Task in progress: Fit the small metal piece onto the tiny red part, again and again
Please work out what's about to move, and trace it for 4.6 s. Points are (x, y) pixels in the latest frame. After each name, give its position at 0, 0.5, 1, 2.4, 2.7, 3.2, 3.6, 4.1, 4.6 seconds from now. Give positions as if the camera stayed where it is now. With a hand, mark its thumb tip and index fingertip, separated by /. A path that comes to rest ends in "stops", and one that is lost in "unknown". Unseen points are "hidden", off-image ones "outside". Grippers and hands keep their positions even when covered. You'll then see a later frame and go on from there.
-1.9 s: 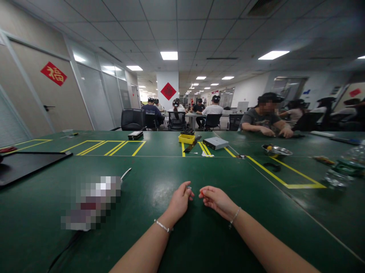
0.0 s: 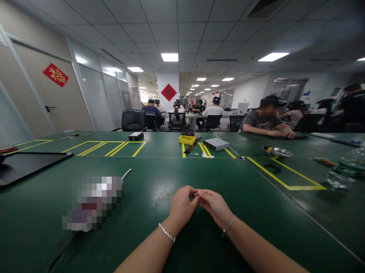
tiny red plastic part: (198, 193) (196, 192) (195, 192) (315, 211) stops
small metal piece: (194, 195) (193, 194) (192, 194) (313, 211) (313, 211) (313, 211) hidden hidden hidden
left hand: (198, 197)/(196, 195) (196, 195)/(194, 195) (195, 196)/(194, 195) (191, 195)/(192, 189) (191, 198)/(194, 187) (191, 198)/(194, 190) (190, 197)/(195, 193) (192, 197)/(195, 194) (197, 200)/(201, 201)
right hand: (198, 191)/(196, 193) (197, 192)/(194, 194) (198, 192)/(193, 193) (265, 183)/(263, 180) (209, 197)/(205, 186) (270, 187)/(269, 184) unknown

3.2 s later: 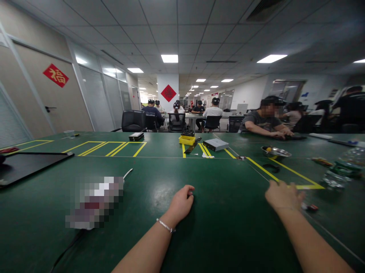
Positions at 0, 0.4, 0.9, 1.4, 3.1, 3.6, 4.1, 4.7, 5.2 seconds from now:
tiny red plastic part: (315, 208) (315, 208) (315, 208) (315, 208) hidden hidden hidden (202, 192) (200, 192)
small metal piece: (310, 209) hidden hidden hidden hidden hidden hidden hidden (192, 190)
left hand: (191, 196)/(194, 189) (191, 196)/(195, 192) (192, 195)/(196, 193) (198, 199)/(202, 200) (188, 185)/(189, 189) (189, 186)/(189, 190) (191, 188)/(190, 189) (189, 186)/(192, 188) (193, 194)/(194, 188)

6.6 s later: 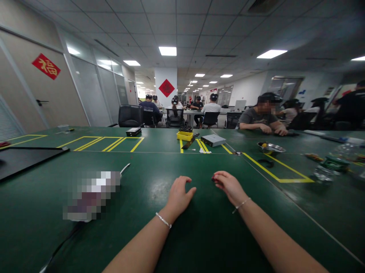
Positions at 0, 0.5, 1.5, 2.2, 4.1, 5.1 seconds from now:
tiny red plastic part: (214, 178) (242, 185) (307, 200) hidden hidden (203, 188)
small metal piece: (214, 180) (242, 187) (304, 202) hidden hidden (187, 183)
left hand: (193, 189)/(191, 183) (185, 182)/(185, 181) (195, 191)/(195, 181) (196, 192)/(197, 186) (181, 177)/(185, 177) (189, 181)/(190, 178)
right hand: (216, 177)/(216, 176) (300, 197)/(299, 195) (231, 181)/(232, 176) (293, 195)/(303, 195) (288, 195)/(289, 196) (204, 191)/(203, 186)

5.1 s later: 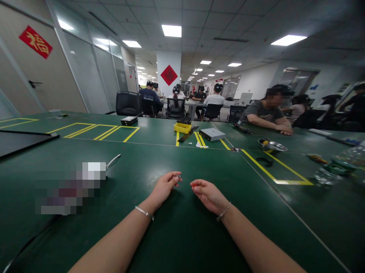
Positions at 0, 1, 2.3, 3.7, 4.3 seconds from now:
tiny red plastic part: (193, 187) (190, 180) (177, 176) hidden (294, 206)
small metal piece: (179, 178) (176, 177) (175, 177) hidden (291, 207)
left hand: (179, 178)/(181, 174) (179, 180)/(177, 174) (178, 178)/(177, 178) (178, 182)/(178, 176) (181, 191)/(183, 173)
right hand: (194, 189)/(194, 183) (194, 173)/(191, 173) (180, 175)/(177, 172) unknown

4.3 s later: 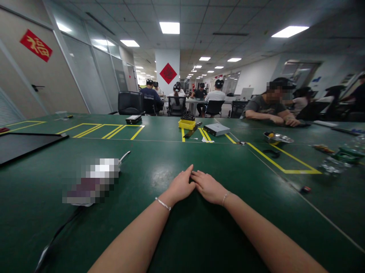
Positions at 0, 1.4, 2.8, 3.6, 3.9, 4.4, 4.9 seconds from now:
tiny red plastic part: (307, 189) hidden hidden (201, 173) (203, 174) (202, 174) (200, 174)
small metal piece: (303, 190) hidden hidden (194, 171) (192, 173) (194, 174) (195, 175)
left hand: (193, 183)/(193, 165) (194, 182)/(195, 170) (191, 178)/(196, 173) (194, 174)/(196, 173) (194, 176)/(195, 172) (194, 178)/(193, 174) (193, 178)/(193, 176)

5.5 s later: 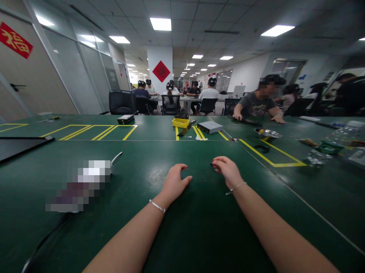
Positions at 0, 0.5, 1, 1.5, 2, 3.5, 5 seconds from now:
tiny red plastic part: (214, 165) (254, 173) (290, 180) hidden hidden hidden (196, 170)
small metal piece: (214, 167) (252, 175) (286, 182) hidden hidden hidden (184, 172)
left hand: (190, 178)/(188, 169) (186, 175)/(186, 170) (182, 181)/(189, 168) (185, 180)/(188, 165) (187, 180)/(190, 166) (186, 174)/(186, 171) (187, 175)/(188, 171)
right hand: (214, 162)/(214, 161) (290, 181)/(289, 181) (208, 173)/(206, 164) (258, 167)/(269, 164) (280, 178)/(279, 178) (283, 181)/(281, 183) (198, 167)/(197, 167)

